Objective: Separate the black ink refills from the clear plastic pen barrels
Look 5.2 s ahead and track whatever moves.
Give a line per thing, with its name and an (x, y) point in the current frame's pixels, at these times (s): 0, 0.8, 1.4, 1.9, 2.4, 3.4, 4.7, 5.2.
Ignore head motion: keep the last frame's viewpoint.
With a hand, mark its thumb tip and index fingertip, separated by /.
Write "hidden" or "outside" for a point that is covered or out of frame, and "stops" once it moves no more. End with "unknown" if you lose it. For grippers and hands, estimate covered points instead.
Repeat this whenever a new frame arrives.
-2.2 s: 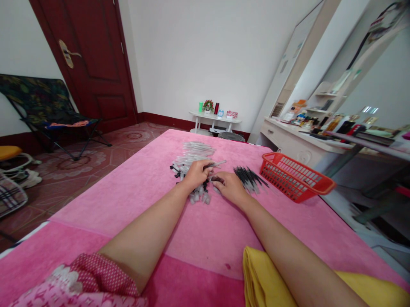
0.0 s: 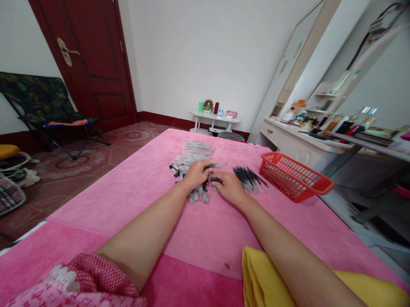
small black pen tip: hidden hidden (231, 165) (230, 166) (230, 167) (229, 167) (225, 159) (225, 159)
right hand: (214, 183)/(210, 182) (219, 180)/(215, 179) (232, 166)/(231, 163) (231, 168)/(228, 166) (230, 166)/(229, 170) (230, 165)/(230, 174) (222, 184)/(216, 182) (222, 180)/(218, 180)

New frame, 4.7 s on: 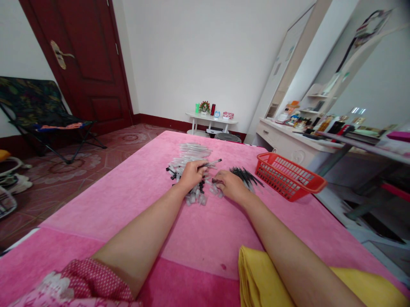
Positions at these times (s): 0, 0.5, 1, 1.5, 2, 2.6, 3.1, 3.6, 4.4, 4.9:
clear plastic pen barrel: (210, 164) (210, 163) (211, 163) (211, 163) (211, 165) (212, 165) (212, 166) (201, 162) (202, 162) (205, 164)
left hand: (206, 169)/(212, 165) (206, 169)/(212, 165) (206, 169)/(212, 165) (206, 169)/(213, 165) (206, 170)/(213, 165) (207, 171)/(214, 165) (207, 171)/(215, 166) (205, 160)/(204, 159) (202, 155)/(199, 159) (204, 156)/(204, 159)
right hand: (218, 185)/(213, 183) (218, 182)/(215, 181) (218, 189)/(214, 186) (221, 176)/(219, 174) (232, 162)/(233, 161) (234, 160)/(237, 160) (229, 162)/(230, 161) (229, 161)/(230, 161) (219, 168)/(221, 168) (222, 166)/(223, 165)

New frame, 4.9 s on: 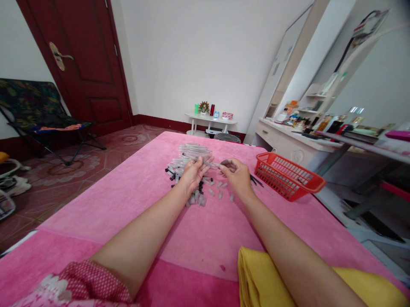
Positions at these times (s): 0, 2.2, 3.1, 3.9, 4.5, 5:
clear plastic pen barrel: (204, 165) (246, 148) hidden hidden hidden hidden
clear plastic pen barrel: hidden hidden hidden (188, 163) (184, 151) (185, 154)
left hand: (203, 157)/(203, 159) (198, 151)/(199, 152) (194, 169)/(194, 168) (194, 163)/(195, 162) (187, 158)/(187, 154) (195, 153)/(191, 154)
right hand: (220, 166)/(222, 165) (252, 155)/(249, 154) (235, 172)/(231, 172) (234, 179)/(239, 179) (237, 178)/(239, 180) (237, 180)/(238, 181)

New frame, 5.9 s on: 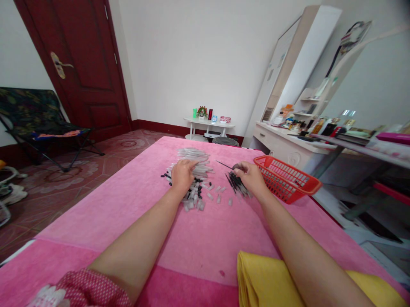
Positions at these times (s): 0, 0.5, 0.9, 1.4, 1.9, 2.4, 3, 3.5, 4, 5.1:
clear plastic pen barrel: (193, 164) (197, 166) (202, 170) (199, 170) (200, 170) (203, 171) (202, 172) (205, 174) (199, 160) (242, 165)
black ink refill: (227, 166) (226, 172) (218, 177) (217, 192) (230, 175) (227, 176) (232, 175) (222, 177) (205, 156) hidden
left hand: (192, 168)/(198, 164) (193, 172)/(203, 167) (199, 176)/(209, 170) (197, 173)/(205, 169) (196, 174)/(205, 169) (197, 175)/(205, 172) (196, 175)/(203, 171) (196, 178)/(206, 173) (196, 167)/(201, 161) (172, 167)/(174, 175)
right hand: (235, 170)/(233, 171) (235, 173)/(232, 172) (230, 171)/(227, 169) (226, 195)/(226, 193) (237, 178)/(234, 179) (236, 179)/(233, 180) (241, 176)/(238, 177) (237, 178)/(233, 178) (234, 161)/(240, 147) (236, 161)/(235, 164)

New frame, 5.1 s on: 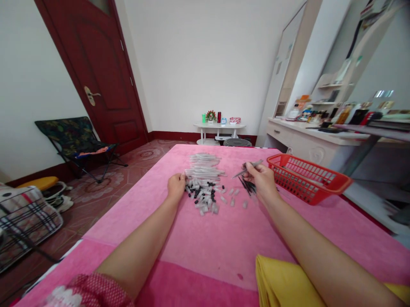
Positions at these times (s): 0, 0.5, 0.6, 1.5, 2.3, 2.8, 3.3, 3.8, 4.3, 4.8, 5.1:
clear plastic pen barrel: (252, 166) (240, 174) (238, 176) (209, 171) (185, 166) (186, 168) (193, 169) (208, 174) stops
left hand: (185, 173)/(188, 180) (185, 172)/(189, 176) (188, 172)/(192, 176) (207, 177)/(212, 175) (192, 169)/(190, 166) (194, 170)/(192, 167) (196, 173)/(198, 166) (199, 179)/(207, 174) (200, 180)/(206, 174) stops
right hand: (245, 163)/(245, 166) (235, 171)/(235, 176) (233, 172)/(233, 177) (208, 168)/(209, 169) (216, 190)/(216, 189) (216, 195)/(213, 193) (218, 184)/(215, 185) (222, 172)/(220, 169) (221, 174)/(219, 171) (221, 174)/(219, 172) (220, 172)/(222, 179)

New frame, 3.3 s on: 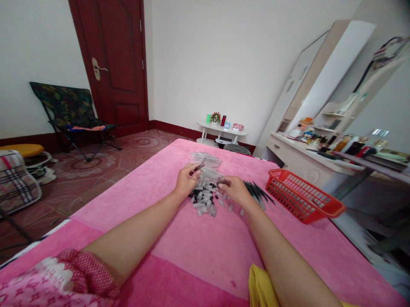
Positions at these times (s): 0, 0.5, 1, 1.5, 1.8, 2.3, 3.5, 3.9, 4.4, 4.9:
clear plastic pen barrel: (199, 167) (212, 175) (213, 176) (213, 177) (213, 176) (213, 177) (213, 177) (213, 177) (213, 178) (195, 164)
left hand: (201, 172)/(204, 166) (202, 179)/(210, 175) (203, 179)/(210, 175) (204, 181)/(212, 177) (205, 180)/(212, 178) (204, 181)/(212, 178) (205, 181)/(212, 179) (204, 181)/(212, 178) (204, 181)/(212, 179) (204, 170)/(200, 166)
right hand: (220, 187)/(217, 187) (228, 176)/(226, 173) (226, 178)/(223, 175) (226, 178)/(223, 176) (225, 175)/(226, 183) (224, 177)/(225, 182) (224, 176)/(227, 188) (222, 180)/(226, 187) (223, 177)/(225, 191) (223, 205)/(225, 204)

